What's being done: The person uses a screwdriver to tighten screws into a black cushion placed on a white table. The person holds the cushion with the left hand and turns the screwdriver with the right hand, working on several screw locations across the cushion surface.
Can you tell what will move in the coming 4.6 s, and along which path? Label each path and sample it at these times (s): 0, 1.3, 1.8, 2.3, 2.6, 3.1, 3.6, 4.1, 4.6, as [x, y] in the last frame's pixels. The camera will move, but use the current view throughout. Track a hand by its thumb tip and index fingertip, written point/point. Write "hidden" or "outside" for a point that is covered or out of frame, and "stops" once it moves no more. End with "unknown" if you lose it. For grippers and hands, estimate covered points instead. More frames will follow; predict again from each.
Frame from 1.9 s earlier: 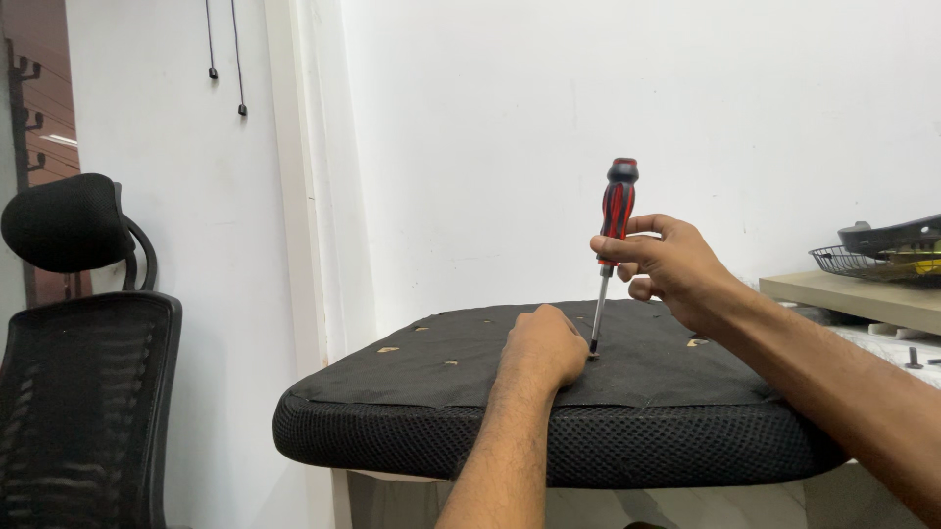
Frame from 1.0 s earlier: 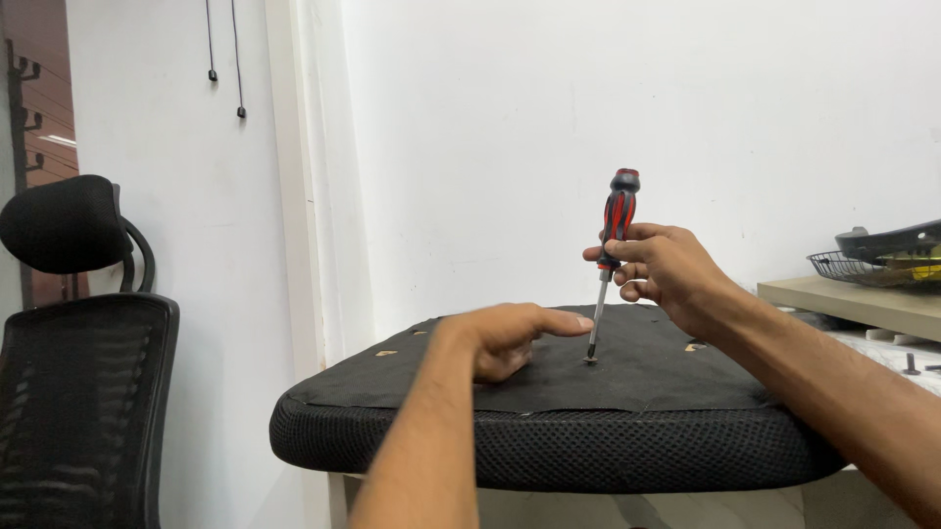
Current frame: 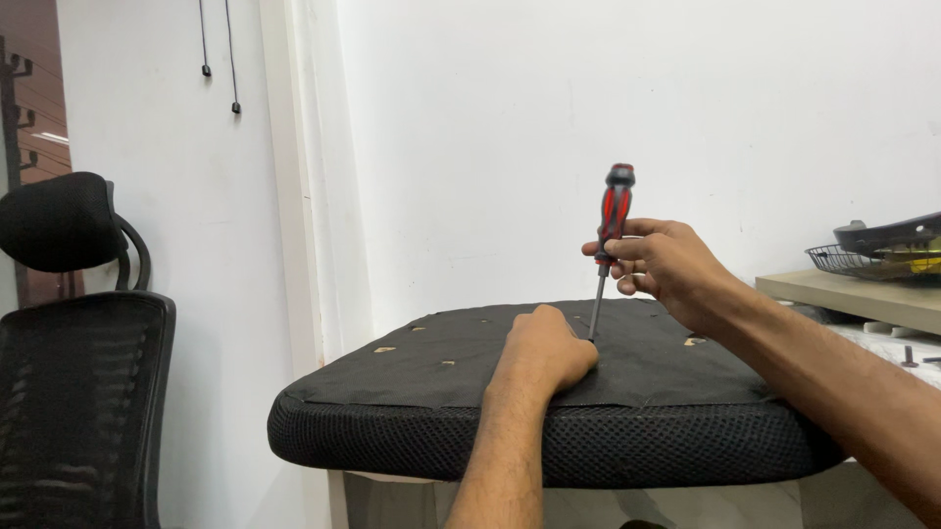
left hand: [573, 359]/[571, 361] [574, 359]/[568, 352] [575, 359]/[566, 344] [576, 352]/[560, 335] [576, 349]/[562, 333] [575, 356]/[565, 340] stops
right hand: [606, 245]/[603, 243] [606, 249]/[598, 254] [601, 246]/[597, 250] [602, 244]/[601, 246] [600, 239]/[603, 239] [604, 242]/[598, 237] [590, 237]/[584, 239] [596, 242]/[598, 246] [605, 243]/[597, 246]

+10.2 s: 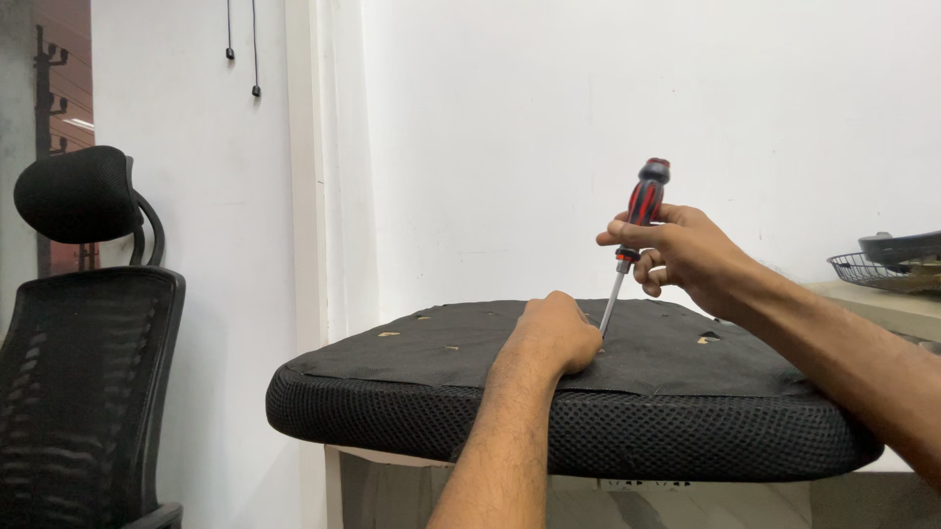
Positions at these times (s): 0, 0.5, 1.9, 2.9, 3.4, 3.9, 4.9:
red and black screwdriver: [631, 244] [617, 239] [610, 240] [612, 238] [627, 239] [632, 242] [658, 245]
left hand: [588, 345]/[585, 332] [586, 344]/[583, 331] [585, 340]/[584, 328] [634, 197]/[613, 212] [607, 356]/[593, 346] [597, 354]/[591, 343] [585, 349]/[593, 343]
right hand: [614, 228]/[620, 238] [612, 240]/[610, 234] [598, 245]/[612, 247] [614, 237]/[597, 241] [606, 238]/[620, 233] [613, 236]/[623, 252] [647, 173]/[660, 196]

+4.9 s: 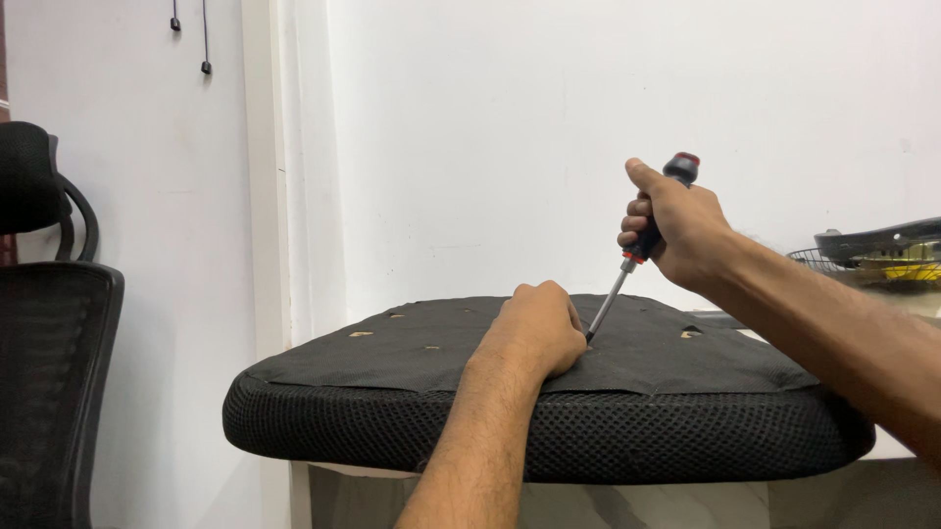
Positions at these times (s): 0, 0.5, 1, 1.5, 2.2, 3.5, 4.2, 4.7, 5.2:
red and black screwdriver: [641, 240] [634, 237] [622, 231] [640, 237] [635, 235] [640, 234] [647, 236] [816, 242] outside
right hand: [631, 166]/[645, 190] [609, 159]/[630, 190] [605, 159]/[600, 173] [625, 176]/[639, 190] [613, 168]/[640, 190] [620, 171]/[627, 187] [630, 172]/[641, 186] [757, 259]/[776, 263] [841, 275]/[863, 278]

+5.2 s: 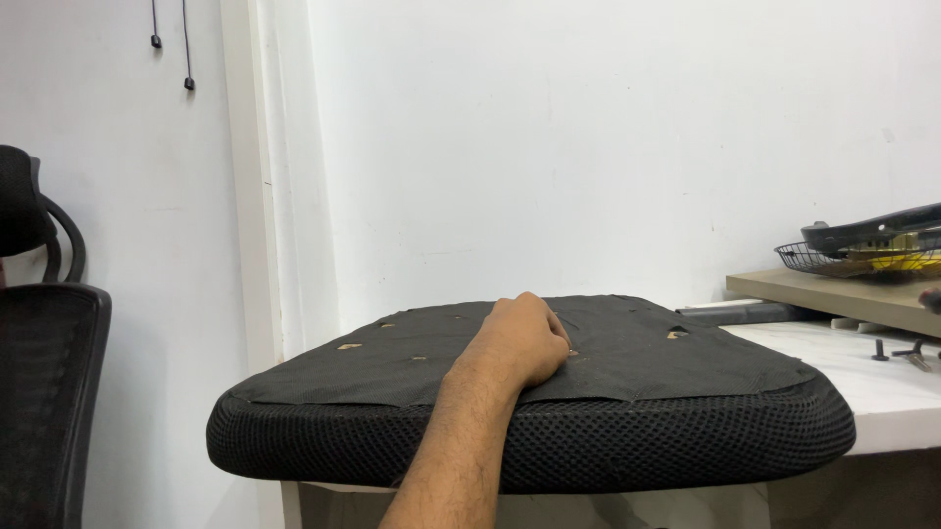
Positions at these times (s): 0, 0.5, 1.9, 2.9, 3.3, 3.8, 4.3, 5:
red and black screwdriver: [931, 300] [927, 310] [740, 306] [633, 264] [649, 293] [658, 296] [672, 261] [679, 209]
black seat cushion: [532, 392] [532, 392] [573, 378] [629, 387] [640, 391] stops
small dark screw: hidden hidden hidden [611, 315] [629, 332] [626, 326] [631, 330] [633, 332]
left hand: [550, 350]/[565, 349] [554, 353]/[564, 352] [349, 361]/[349, 367] [533, 350]/[542, 343] [630, 345]/[609, 323] [629, 345]/[615, 336] [641, 342]/[622, 331] [641, 344]/[622, 337]
right hand: [826, 268]/[847, 269] [843, 266]/[862, 269] [701, 334]/[711, 332] [600, 308]/[611, 300] [634, 327]/[638, 319] [629, 331]/[631, 315] [637, 291]/[643, 289] [681, 155]/[675, 157]

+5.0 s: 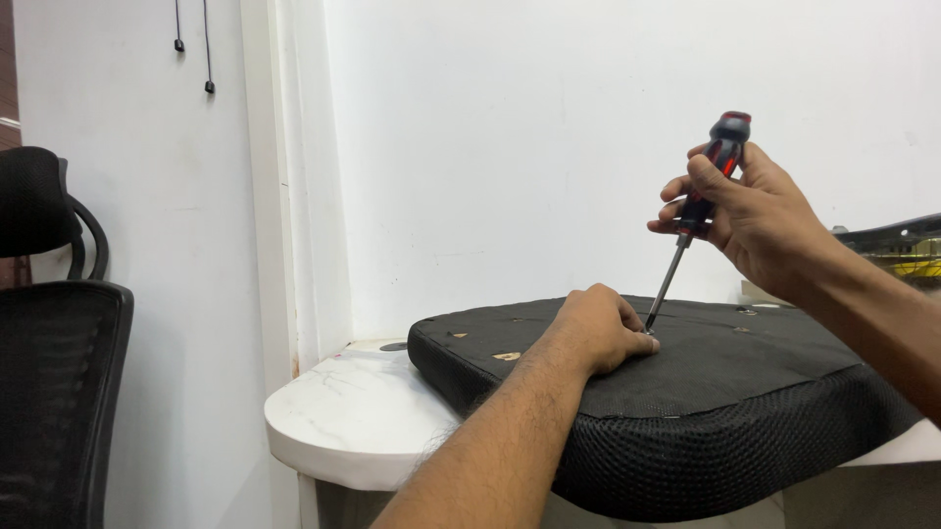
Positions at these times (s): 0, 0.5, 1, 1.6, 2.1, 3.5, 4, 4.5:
red and black screwdriver: [697, 213] [678, 222] [649, 233] [661, 240] [652, 245] [663, 240] [660, 237] [655, 234]
left hand: [657, 349]/[637, 340] [659, 349]/[638, 343] [653, 351]/[634, 341] [637, 350]/[635, 338] stops
right hand: [699, 159]/[693, 160] [665, 174]/[661, 169] [644, 213]/[631, 202] [639, 228]/[641, 230] [651, 225]/[637, 228] [646, 224]/[646, 234] [647, 223]/[634, 222] [640, 236]/[645, 230]

